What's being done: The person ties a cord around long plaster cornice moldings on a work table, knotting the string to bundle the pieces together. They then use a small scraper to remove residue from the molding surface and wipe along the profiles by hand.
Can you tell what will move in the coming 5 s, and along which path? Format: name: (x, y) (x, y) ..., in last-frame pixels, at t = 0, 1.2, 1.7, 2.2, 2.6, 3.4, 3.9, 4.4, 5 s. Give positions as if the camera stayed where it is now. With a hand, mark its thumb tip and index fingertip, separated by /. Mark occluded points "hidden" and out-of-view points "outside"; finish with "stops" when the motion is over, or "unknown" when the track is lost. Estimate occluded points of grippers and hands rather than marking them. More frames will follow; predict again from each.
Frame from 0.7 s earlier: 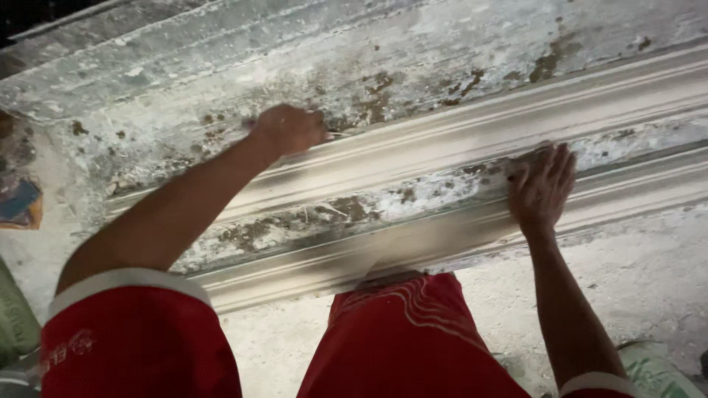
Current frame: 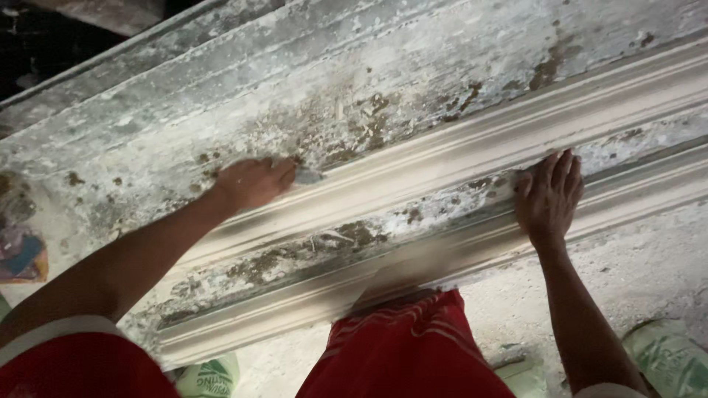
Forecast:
small metal scraper: (303, 175) (419, 114) (461, 104) (515, 90) (616, 49) (634, 47) outside outside outside
left hand: (315, 170)/(312, 155) (434, 118)/(425, 109) (472, 114)/(460, 102) (521, 95)/(511, 83) (598, 60)/(587, 59) (646, 55)/(625, 38) outside outside outside
right hand: (526, 172)/(558, 148) (693, 120)/outside outside outside outside outside outside outside outside

